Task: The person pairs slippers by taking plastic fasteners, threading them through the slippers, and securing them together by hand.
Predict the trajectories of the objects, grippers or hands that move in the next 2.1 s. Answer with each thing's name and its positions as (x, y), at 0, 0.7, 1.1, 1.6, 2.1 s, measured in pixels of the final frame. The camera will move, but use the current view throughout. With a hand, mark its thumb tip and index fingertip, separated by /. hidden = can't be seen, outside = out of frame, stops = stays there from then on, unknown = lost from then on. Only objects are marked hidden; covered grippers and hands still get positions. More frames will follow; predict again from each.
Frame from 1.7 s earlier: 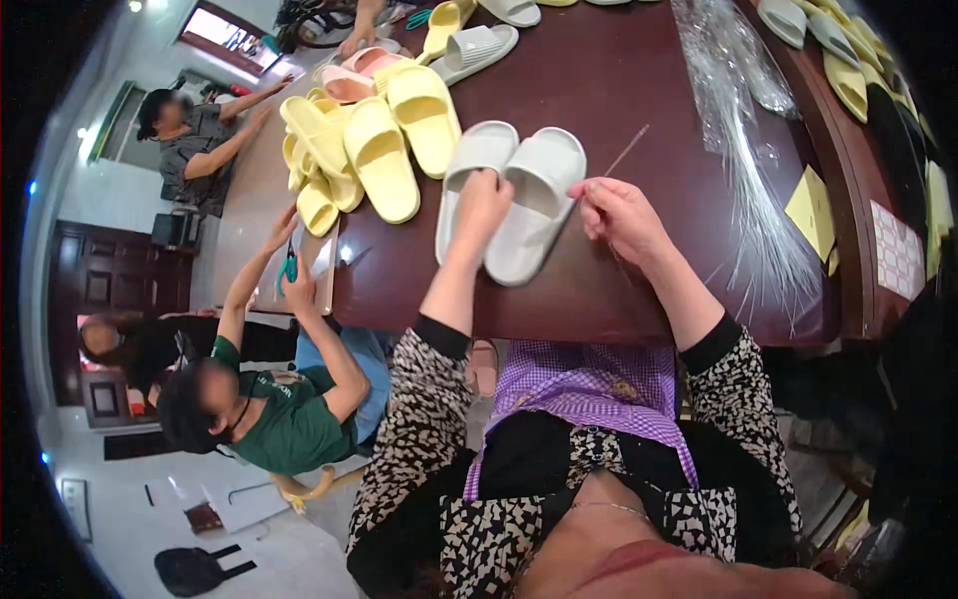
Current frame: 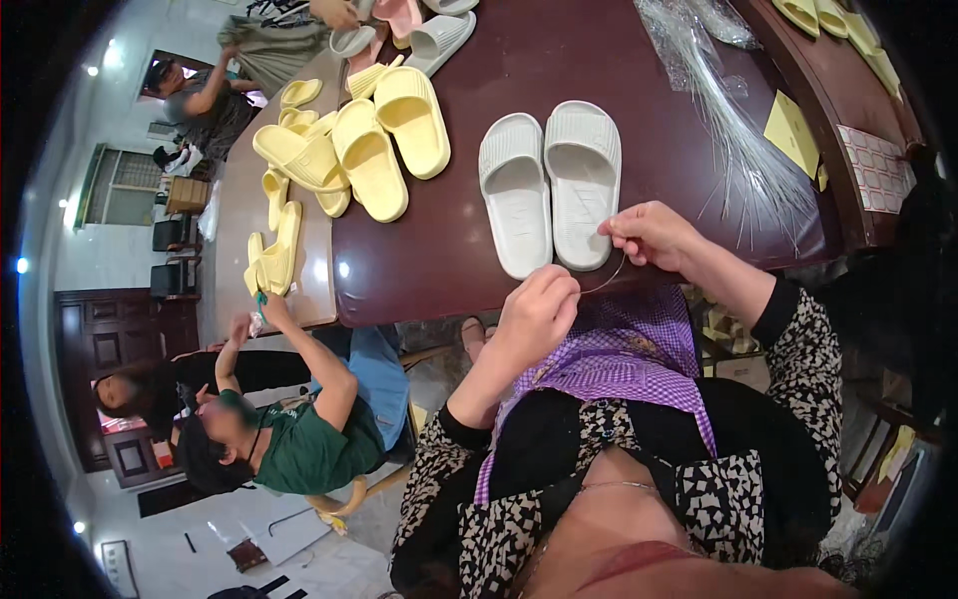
thin clear plastic fastener: (612, 276) (599, 148) (591, 96) (498, 112) (482, 140)
left hand: (569, 293)/(572, 286) (560, 188)/(557, 188) (558, 185)/(558, 184) (535, 178)/(534, 175) (543, 182)/(539, 178)
right hand: (609, 224)/(604, 234) (620, 123)/(614, 122) (589, 103)/(600, 98) (503, 109)/(504, 109) (490, 141)/(494, 142)

